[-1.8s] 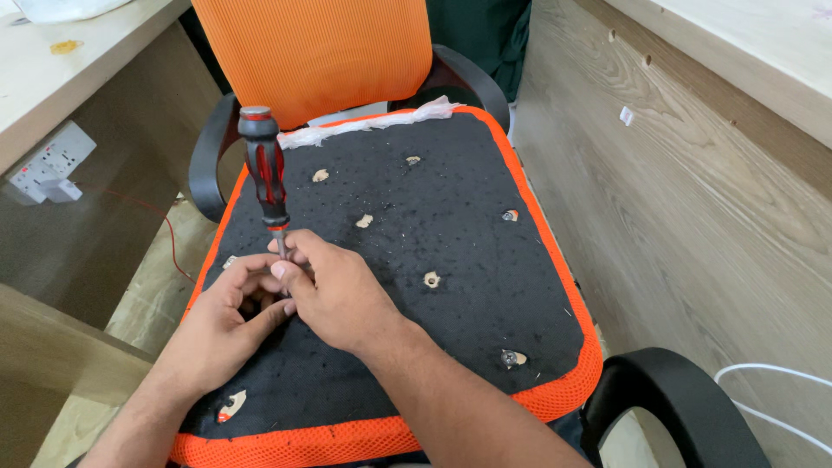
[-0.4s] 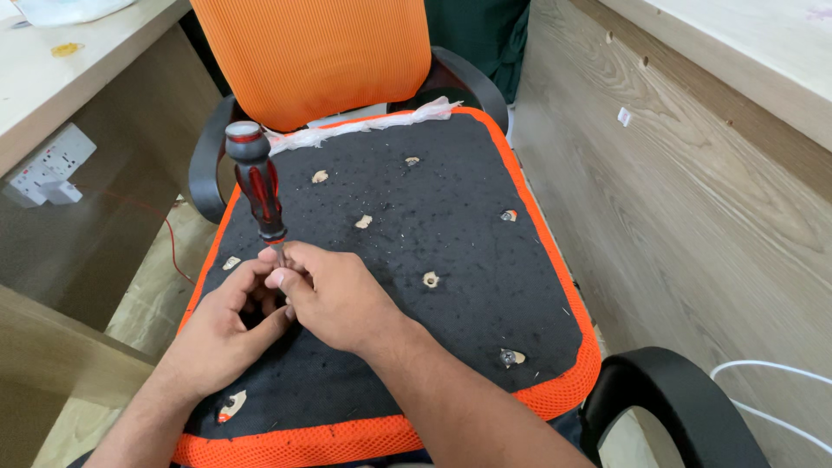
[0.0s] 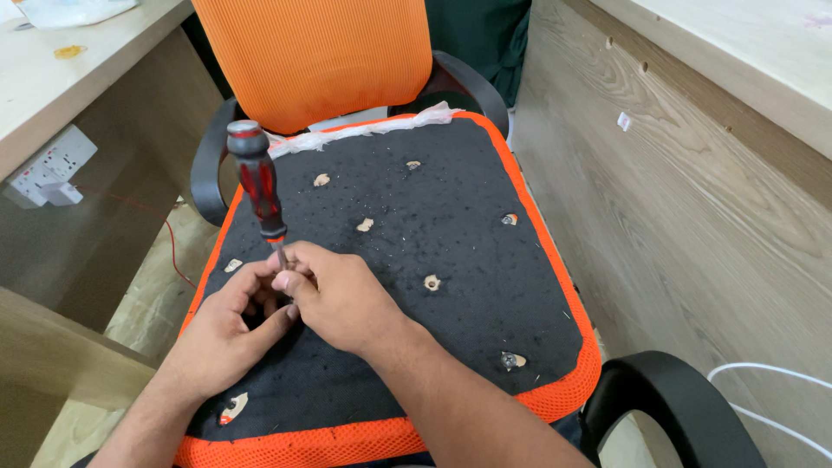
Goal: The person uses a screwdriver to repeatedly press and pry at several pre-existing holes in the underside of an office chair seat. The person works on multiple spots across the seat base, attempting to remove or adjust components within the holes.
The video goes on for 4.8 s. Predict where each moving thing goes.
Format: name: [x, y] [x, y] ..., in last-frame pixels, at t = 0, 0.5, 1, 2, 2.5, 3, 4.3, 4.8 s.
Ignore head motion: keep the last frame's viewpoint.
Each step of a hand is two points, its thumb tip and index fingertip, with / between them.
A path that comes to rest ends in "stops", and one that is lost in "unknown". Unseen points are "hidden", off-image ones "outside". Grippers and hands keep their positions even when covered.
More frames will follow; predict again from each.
red and black screwdriver: [268, 212] [289, 213] [277, 215] [281, 221] [302, 209] [296, 219] [279, 220] [288, 207]
left hand: [295, 316]/[292, 269] [295, 316]/[293, 271] [293, 316]/[287, 263] [279, 308]/[288, 266] [282, 311]/[286, 270] [288, 317]/[291, 269] [294, 303]/[294, 268] [301, 300]/[301, 265]
right hand: [279, 278]/[274, 266] [285, 281]/[290, 266] [280, 274]/[272, 262] [283, 280]/[295, 269] [290, 269]/[292, 261] [286, 269]/[288, 266] [283, 278]/[282, 267] [292, 279]/[298, 271]

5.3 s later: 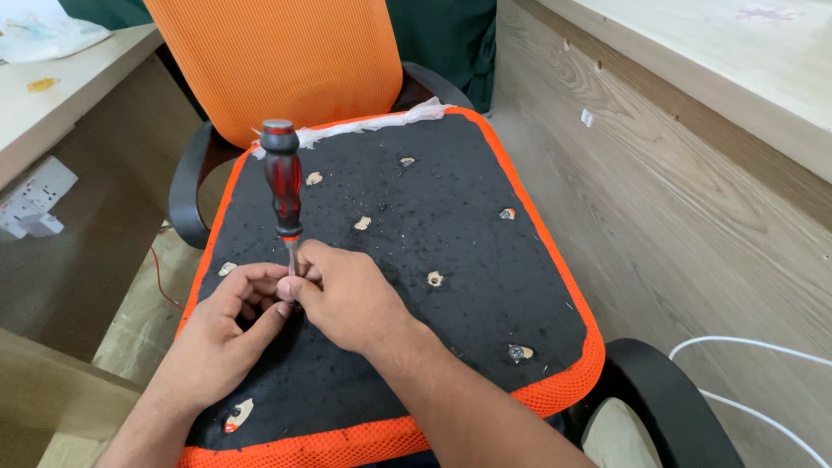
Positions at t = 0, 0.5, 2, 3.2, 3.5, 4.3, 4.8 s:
red and black screwdriver: [287, 212] [264, 236] [298, 223] [303, 219] [283, 228] [351, 205] [394, 192]
left hand: [285, 307]/[288, 279] [276, 308]/[276, 280] [270, 302]/[279, 277] [266, 324]/[270, 296] [275, 349]/[257, 306] [310, 294]/[304, 294] [374, 288]/[368, 285]
right hand: [284, 287]/[306, 284] [273, 291]/[291, 286] [287, 269]/[294, 278] [271, 271]/[283, 279] [255, 285]/[261, 295] [313, 246]/[308, 256] [367, 236]/[363, 251]

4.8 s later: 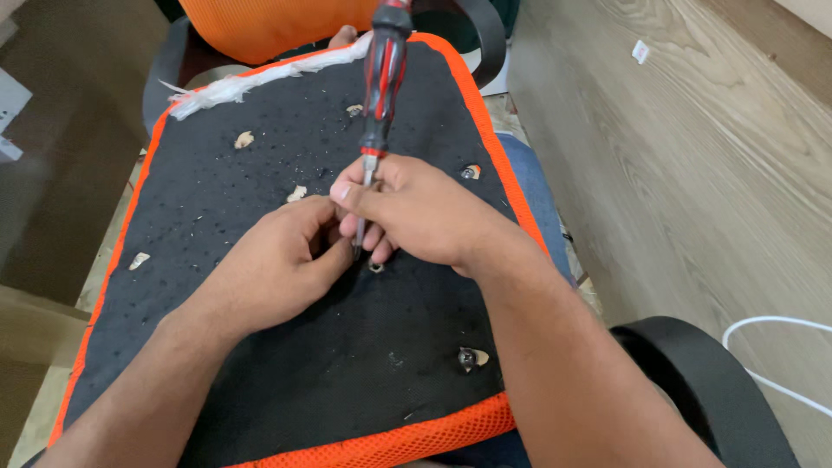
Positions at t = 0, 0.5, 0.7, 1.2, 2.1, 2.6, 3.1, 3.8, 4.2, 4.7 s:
red and black screwdriver: [376, 125] [434, 122] [404, 127] [264, 138] [132, 194] [128, 214] [119, 213] [136, 205] [113, 224] [149, 210]
left hand: [349, 251]/[343, 245] [380, 272]/[369, 249] [372, 268]/[366, 254] [239, 274]/[236, 260] [210, 304]/[205, 297] [205, 303]/[203, 275] [200, 306]/[198, 267] [191, 321]/[180, 300] [182, 337]/[166, 311] [199, 311]/[184, 308]
right hand: [337, 186]/[335, 204] [380, 186]/[372, 191] [372, 200]/[365, 199] [223, 226]/[227, 228] [129, 272]/[145, 264] [126, 281]/[153, 267] [114, 278]/[150, 274] [119, 281]/[150, 290] [99, 304]/[144, 306] [132, 286]/[162, 291]

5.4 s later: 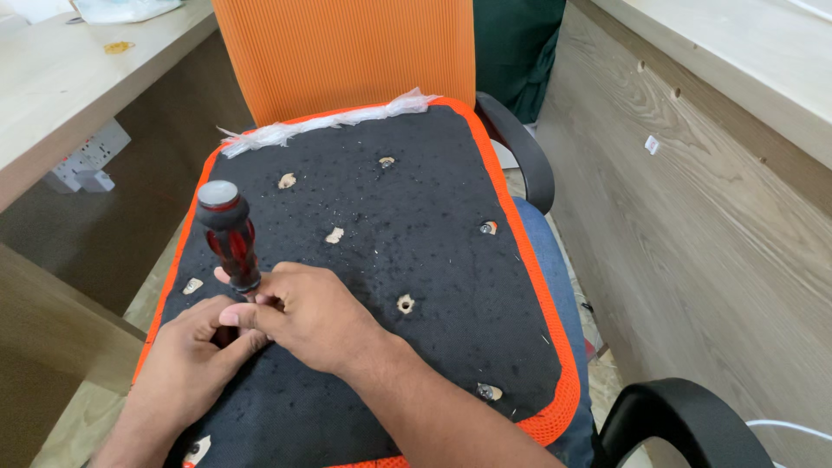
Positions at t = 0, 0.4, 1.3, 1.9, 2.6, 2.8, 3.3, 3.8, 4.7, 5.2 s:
red and black screwdriver: [241, 266] [242, 259] [207, 251] [232, 245] [243, 245] [215, 250] [211, 253] [238, 252] [251, 252] [243, 254]
left hand: [267, 330]/[251, 327] [263, 334]/[259, 323] [254, 326]/[256, 312] [261, 329]/[255, 304] [241, 327]/[242, 294] [232, 325]/[235, 296] [237, 324]/[239, 298] [241, 325]/[246, 299] [240, 331]/[248, 302] [240, 332]/[250, 304]
right hand: [225, 317]/[237, 306] [229, 307]/[236, 300] [238, 312]/[236, 288] [244, 302]/[238, 285] [243, 310]/[254, 292] [236, 308]/[235, 302] [237, 310]/[236, 300] [242, 311]/[244, 297] [252, 312]/[257, 290] [256, 314]/[255, 300]

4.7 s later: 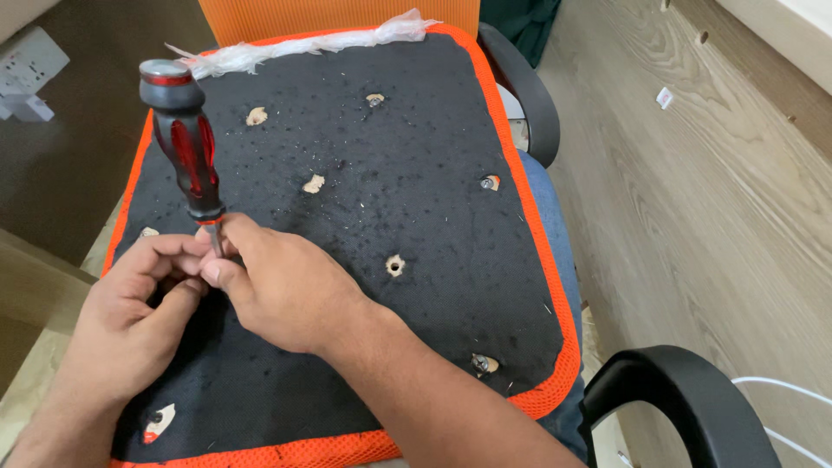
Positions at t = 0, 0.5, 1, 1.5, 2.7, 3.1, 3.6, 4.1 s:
left hand: [199, 283]/[207, 251] [200, 285]/[209, 252] [202, 281]/[211, 251] [197, 282]/[206, 252] [202, 277]/[208, 251] [202, 277]/[209, 250] [235, 299]/[223, 256] [223, 283]/[220, 252]
right hand: [207, 263]/[212, 237] [211, 265]/[211, 249] [203, 263]/[216, 249] [213, 262]/[209, 244] [198, 259]/[193, 249] [204, 260]/[195, 251] [204, 261]/[203, 259] [210, 255]/[215, 257]

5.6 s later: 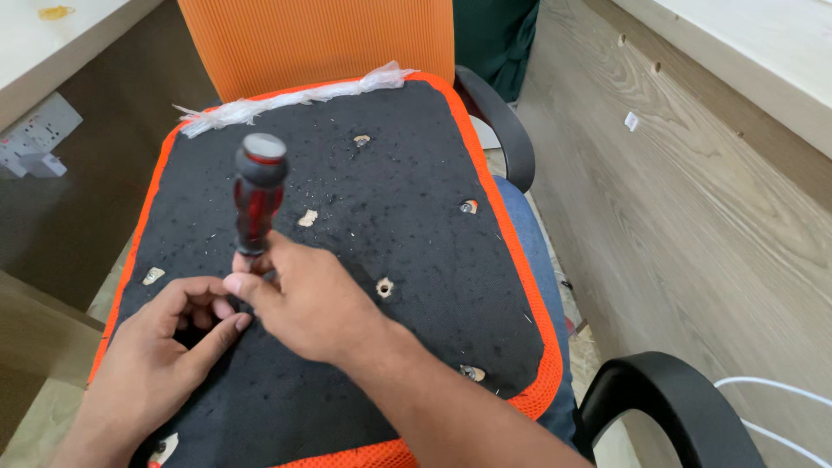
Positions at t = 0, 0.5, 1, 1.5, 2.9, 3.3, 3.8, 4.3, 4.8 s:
red and black screwdriver: [254, 231] [454, 179] [444, 201] [442, 194] [527, 150] [485, 159] [442, 178] [431, 185] [415, 226]
black seat cushion with orange trim: [329, 268] [329, 268] [329, 268] [329, 268] [312, 267] [313, 269] [301, 224] [296, 250] [302, 253]
left hand: [242, 324]/[233, 294] [394, 290]/[383, 229] [400, 334]/[424, 297] [352, 317]/[373, 299] [132, 230]/[160, 251] [118, 232]/[146, 239] [74, 231]/[110, 231] [101, 314]/[136, 330] [135, 238]/[122, 242]
right hand: [235, 282]/[247, 270] [396, 175]/[403, 186] [380, 192]/[392, 207] [382, 192]/[406, 235] [488, 157]/[482, 167] [445, 168]/[440, 177] [405, 187]/[402, 191] [419, 203]/[413, 197] [430, 262]/[427, 215]

